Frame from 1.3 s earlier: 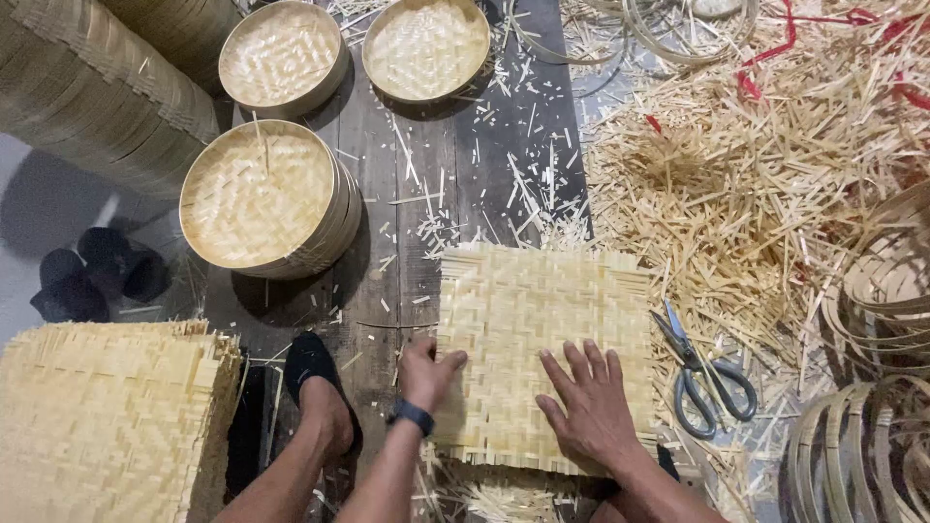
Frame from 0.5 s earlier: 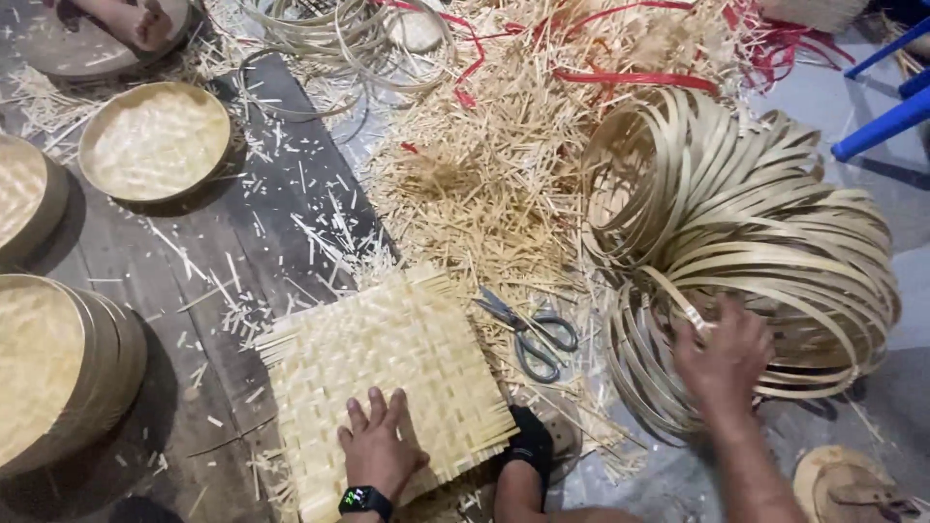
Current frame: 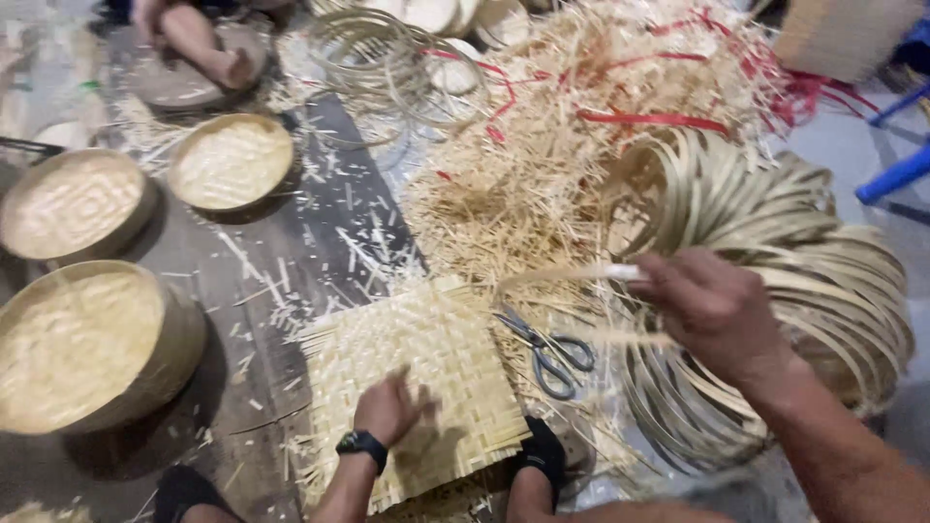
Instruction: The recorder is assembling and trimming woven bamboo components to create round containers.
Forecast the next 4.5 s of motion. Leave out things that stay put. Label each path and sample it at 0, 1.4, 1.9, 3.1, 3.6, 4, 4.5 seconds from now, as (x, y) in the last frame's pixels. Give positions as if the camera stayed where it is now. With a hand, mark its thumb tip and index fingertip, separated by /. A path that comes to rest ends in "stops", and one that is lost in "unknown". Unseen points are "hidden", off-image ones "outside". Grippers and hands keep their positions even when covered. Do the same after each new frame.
thin bamboo hoop: (603, 305) (450, 389) (457, 392) (417, 384) stops
left hand: (434, 394)/(405, 366) (302, 353)/(340, 355) (323, 362)/(345, 390) (334, 408)/(326, 401) (332, 411)/(328, 405) (333, 414)/(324, 407) (341, 411)/(332, 407)
right hand: (640, 280)/(643, 255) (491, 248)/(487, 272) (478, 253)/(515, 277) (485, 348)/(488, 335) (480, 351)/(486, 343) stops

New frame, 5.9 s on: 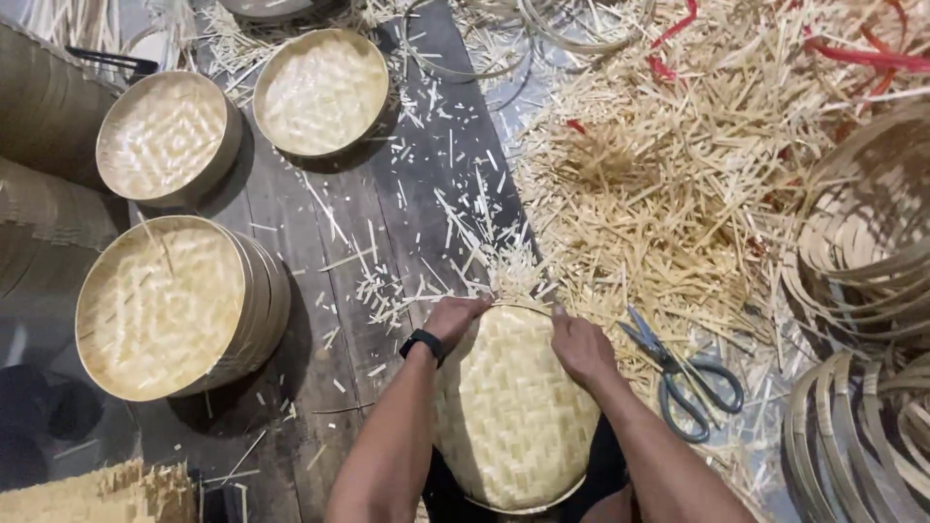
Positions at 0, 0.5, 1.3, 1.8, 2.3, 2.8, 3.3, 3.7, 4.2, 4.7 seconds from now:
woven bamboo mat: (516, 404) (505, 404) (483, 372) (486, 392) (513, 403) (508, 417) (499, 421) (493, 424) (489, 432) (480, 430)
thin bamboo hoop: (516, 407) (505, 407) (483, 377) (486, 397) (513, 403) (503, 420) (496, 421) (491, 424) (489, 430) (481, 430)
round wooden mold: hidden hidden hidden hidden (511, 400) (502, 417) (494, 419) (490, 423) (488, 428) (480, 429)
metal scissors: (679, 373) (679, 373) (679, 373) (679, 373) (679, 373) (654, 397) (599, 407) (579, 373) (592, 379) (616, 375)
left hand: (487, 301)/(483, 308) (440, 317)/(433, 330) (359, 405)/(361, 406) (374, 382)/(393, 377) (404, 380)/(415, 382) (560, 408)/(511, 355) (552, 421)/(525, 365) (545, 432)/(521, 371) (532, 471)/(540, 400) (537, 472)/(506, 399)
right hand: (557, 306)/(562, 338) (555, 308)/(558, 332) (678, 417)/(673, 429) (588, 347)/(564, 355) (622, 363)/(622, 359) (666, 434)/(665, 413) (596, 415)/(623, 408) (584, 381)/(607, 367) (607, 391)/(621, 386) (621, 391)/(642, 387)

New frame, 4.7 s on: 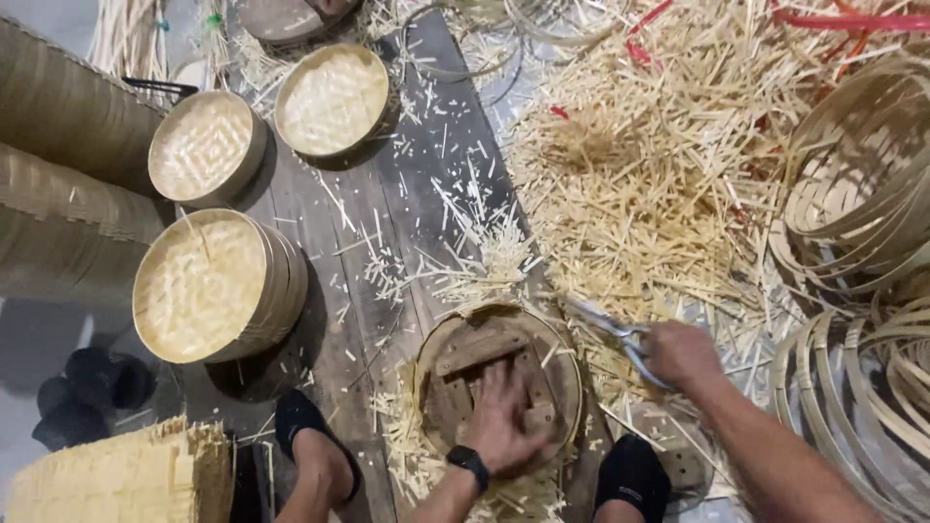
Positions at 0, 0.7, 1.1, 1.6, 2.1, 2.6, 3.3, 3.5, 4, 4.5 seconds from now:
metal scissors: (625, 337) (579, 331) (575, 331) (568, 335) (611, 347) (608, 347) (574, 333) (599, 338) (581, 333) (572, 325)
left hand: (550, 430)/(522, 365) (554, 448)/(529, 378) (515, 441)/(533, 398) (554, 398)/(497, 351) (549, 429)/(515, 356) (533, 450)/(538, 374) (561, 397)/(501, 364) (557, 417)/(505, 360) (550, 454)/(516, 377) (510, 422)/(526, 392)
right hand: (634, 356)/(656, 352) (590, 350)/(607, 332) (600, 338)/(611, 334) (590, 347)/(612, 326) (617, 363)/(646, 340) (622, 366)/(640, 358) (586, 351)/(613, 336) (608, 359)/(632, 346) (585, 349)/(611, 345) (578, 342)/(601, 336)

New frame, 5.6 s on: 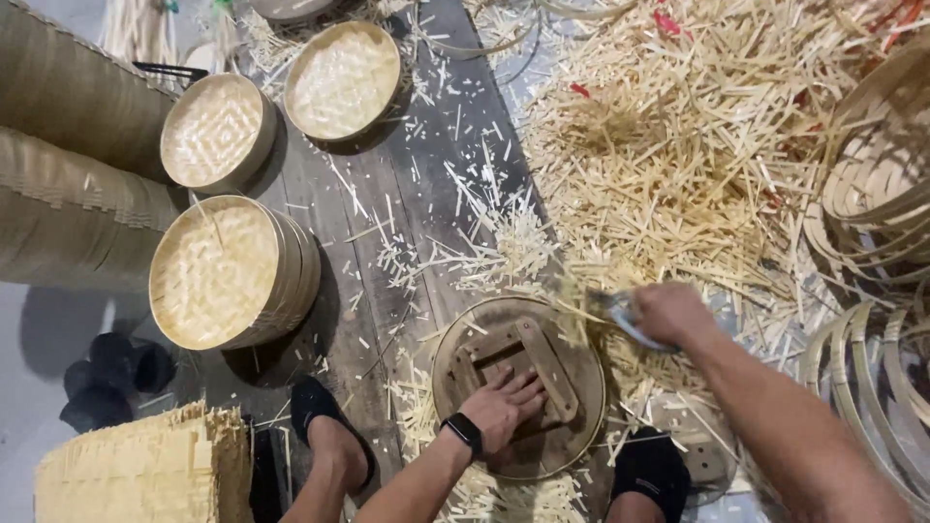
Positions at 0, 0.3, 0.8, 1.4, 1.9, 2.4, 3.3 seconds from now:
thin bamboo hoop: (519, 388) (520, 394) (526, 400) (520, 394) (527, 366) (520, 367) (467, 346)
round wooden mold: (519, 386) (520, 393) (527, 399) (518, 393) (525, 365) (522, 361) (568, 375)
metal scissors: (619, 309) (699, 289) (709, 293) stops
left hand: (513, 425)/(541, 395) (519, 341)/(520, 344) (543, 302)/(530, 307) (452, 336)/(449, 337) (484, 434)/(481, 434) (477, 421)/(471, 419) (362, 301)/(369, 332)
right hand: (627, 318)/(644, 315) (687, 324)/(730, 307) (602, 374)/(604, 376) (601, 395)/(605, 401) (605, 388)/(608, 391) (558, 374)/(581, 332) (641, 378)/(596, 375)

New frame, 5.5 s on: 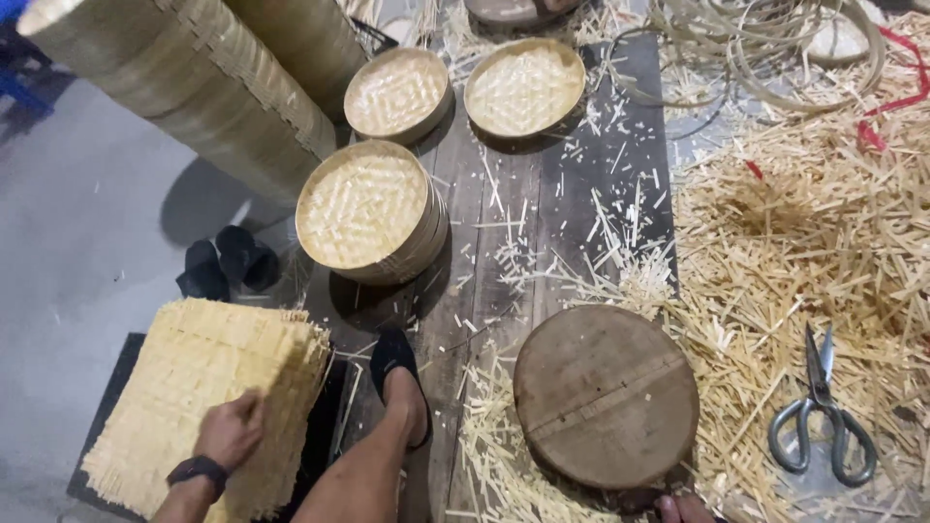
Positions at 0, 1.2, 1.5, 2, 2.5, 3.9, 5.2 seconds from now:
woven bamboo mat: (203, 407) (233, 406) (201, 157) (626, 390) (614, 393) stops
left hand: (272, 404)/(261, 388) (277, 415)/(271, 384) (392, 381)/(404, 350) (585, 443)/(575, 445) (523, 380)/(509, 379) (628, 462)/(604, 381) (614, 457)/(592, 379)
right hand: (666, 499)/(665, 494) (688, 498)/(681, 498) (695, 474)/(682, 473) (702, 426)/(705, 422) (682, 419)/(723, 390) (834, 452)/(849, 426) outside

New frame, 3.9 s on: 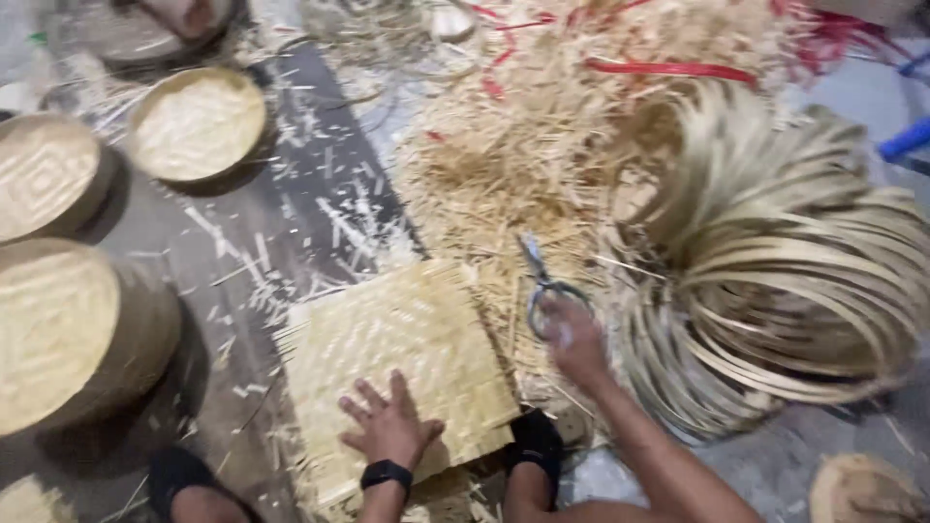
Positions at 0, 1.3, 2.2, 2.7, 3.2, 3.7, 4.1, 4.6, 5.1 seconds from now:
thin bamboo hoop: hidden (749, 350) (606, 394) (595, 374) (484, 248) (379, 289) (418, 376) (393, 388) (403, 374)
bunch of bamboo hoops: (799, 312) (804, 328) (902, 277) (795, 273) (795, 273) (795, 273) (795, 273) hidden hidden
left hand: (443, 427)/(396, 372) (437, 430)/(390, 376) (439, 431)/(388, 377) (440, 433)/(391, 381) (423, 371)/(380, 356) (256, 384)/(280, 357) (272, 391)/(298, 407) (252, 417)/(270, 415) (326, 404)/(320, 395)
right hand: (551, 325)/(549, 303) (862, 358)/(836, 327) (816, 310)/(823, 299) (588, 433)/(574, 429) (555, 297)/(548, 292) (521, 243)/(493, 245) (513, 262)/(520, 298) (478, 323)/(481, 300) (469, 338)/(475, 323)

